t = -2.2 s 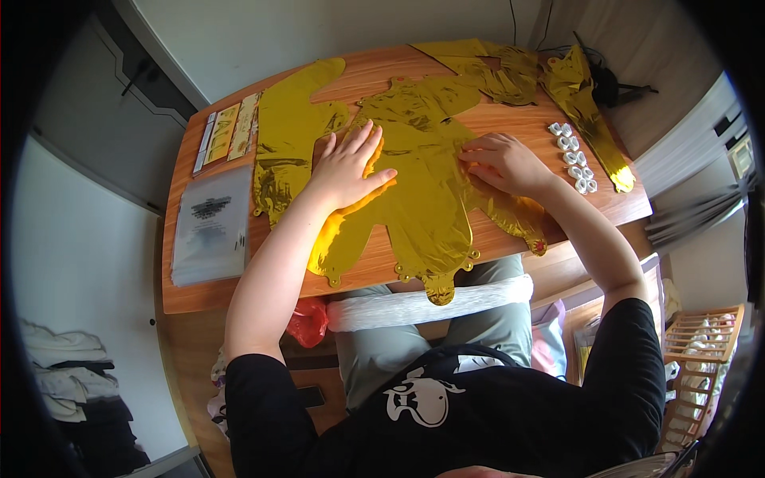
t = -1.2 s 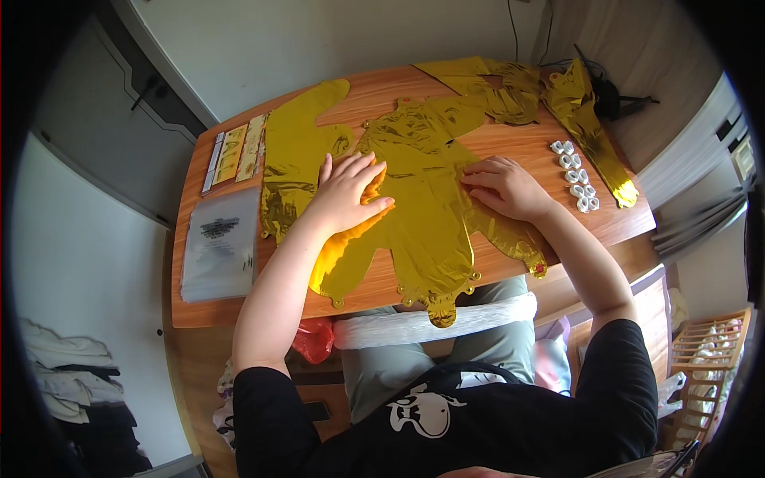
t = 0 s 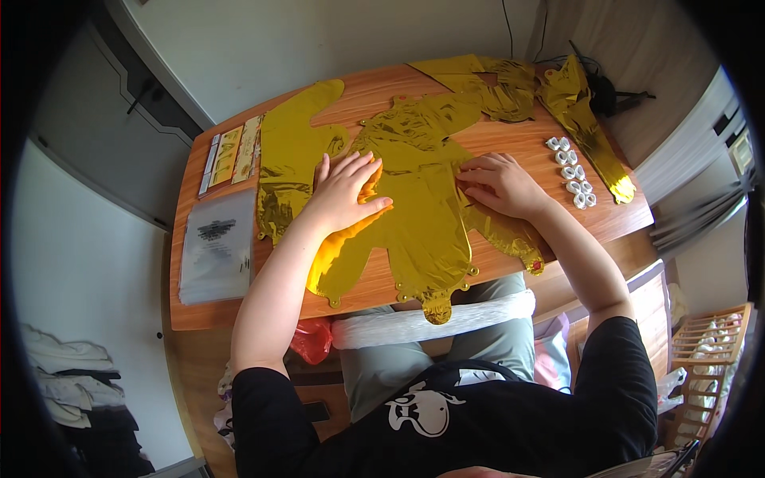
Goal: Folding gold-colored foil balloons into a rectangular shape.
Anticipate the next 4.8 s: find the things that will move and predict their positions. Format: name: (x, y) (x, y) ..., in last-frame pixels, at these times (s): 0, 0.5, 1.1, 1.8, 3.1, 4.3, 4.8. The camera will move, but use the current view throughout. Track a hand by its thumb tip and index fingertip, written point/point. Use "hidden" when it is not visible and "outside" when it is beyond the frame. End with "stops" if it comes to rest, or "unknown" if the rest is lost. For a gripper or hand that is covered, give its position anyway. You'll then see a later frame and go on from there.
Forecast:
left hand: (387, 204)/(377, 159) (381, 187)/(369, 153) (389, 204)/(377, 158) unknown

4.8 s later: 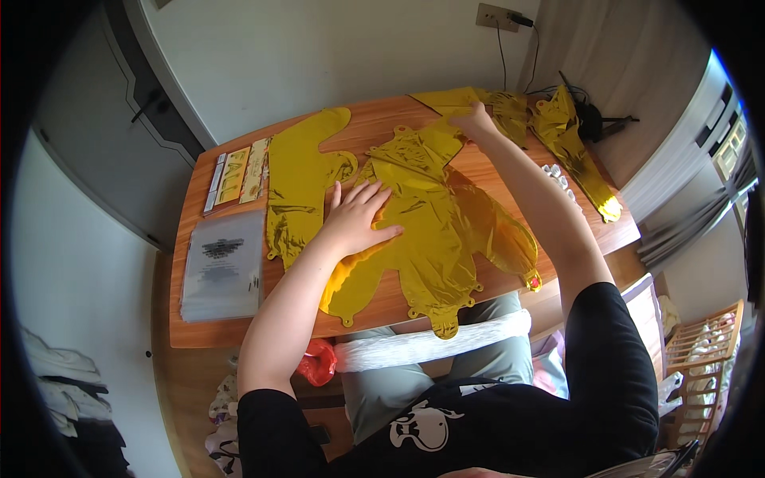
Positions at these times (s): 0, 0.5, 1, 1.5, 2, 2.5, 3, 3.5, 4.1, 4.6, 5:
right hand: (451, 121)/(467, 105) (394, 172)/(391, 164) (404, 159)/(401, 152) (433, 134)/(459, 121) (436, 137)/(456, 140) (437, 137)/(457, 138) (435, 116)/(437, 117) (400, 127)/(414, 113) (417, 145)/(414, 129) (407, 150)/(411, 131) (403, 153)/(411, 129)

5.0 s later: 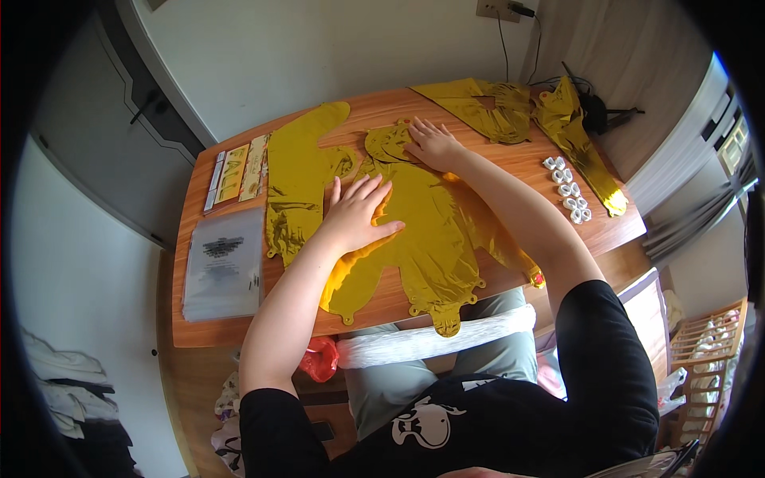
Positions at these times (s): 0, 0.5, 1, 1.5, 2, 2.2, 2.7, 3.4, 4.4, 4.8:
right hand: (402, 147)/(410, 123) (429, 94)/(432, 94) (509, 233)/(517, 197) (480, 183)/(477, 187) (422, 212)/(425, 219) (441, 177)/(440, 158) (430, 187)/(432, 158) (417, 205)/(428, 153) unknown

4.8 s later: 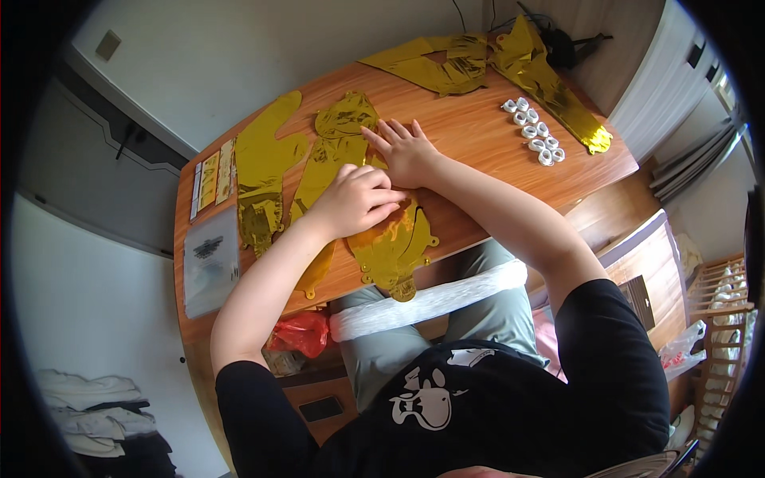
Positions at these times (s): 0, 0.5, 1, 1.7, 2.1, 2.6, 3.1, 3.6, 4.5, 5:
gold star-shaped foil balloon: (359, 191) (357, 193) (361, 192) (358, 191) (346, 201) (356, 197) stops
left hand: (395, 207)/(400, 201) (405, 215)/(414, 205) (365, 126)/(372, 122) (354, 119)/(375, 115) (327, 110)/(333, 90) (356, 255)/(361, 221) (355, 218)/(365, 209) (351, 229)/(366, 226) (374, 243)/(370, 198) (372, 254)/(369, 193)

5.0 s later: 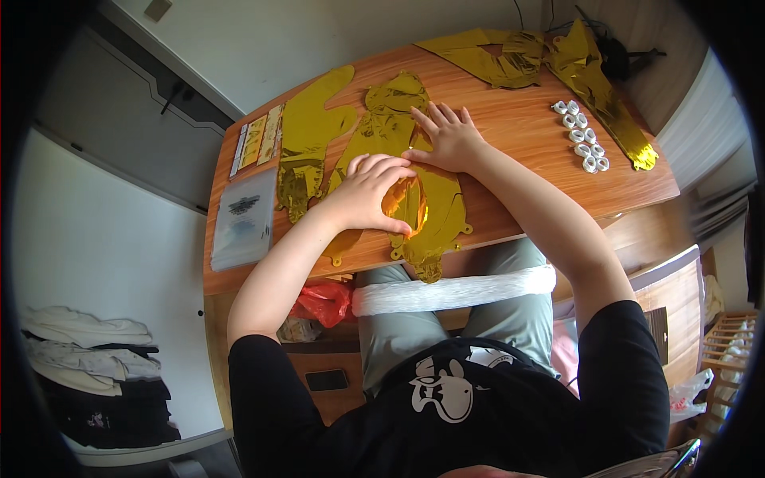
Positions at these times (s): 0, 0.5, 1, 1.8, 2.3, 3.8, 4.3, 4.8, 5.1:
left hand: (405, 232)/(411, 171) (406, 255)/(410, 175) (407, 184)/(395, 142) (406, 195)/(405, 148) (401, 209)/(406, 136) (396, 268)/(398, 242) (324, 215)/(310, 199) (327, 215)/(322, 211) (341, 183)/(321, 162)

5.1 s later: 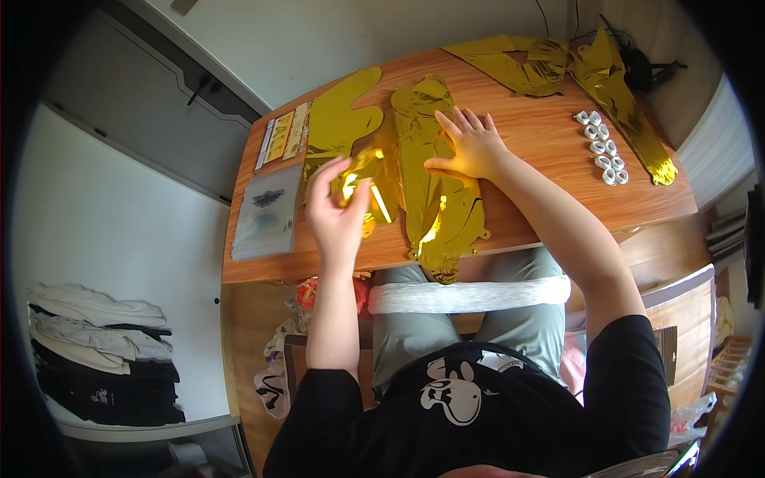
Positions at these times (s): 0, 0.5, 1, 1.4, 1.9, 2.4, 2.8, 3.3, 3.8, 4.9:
gold star-shaped foil balloon: (428, 176) (443, 177) (443, 177) (446, 177) (448, 177) (445, 180) (443, 177) (442, 179) (434, 181) (435, 178)
left hand: (364, 183)/(345, 162) (416, 148)/(417, 137) (425, 176)/(407, 133) (428, 180)/(411, 132) (430, 182)/(421, 137) (430, 191)/(428, 140) (427, 188)/(427, 139) (424, 169)/(428, 139) (405, 147)/(402, 117) (401, 136)/(398, 116)

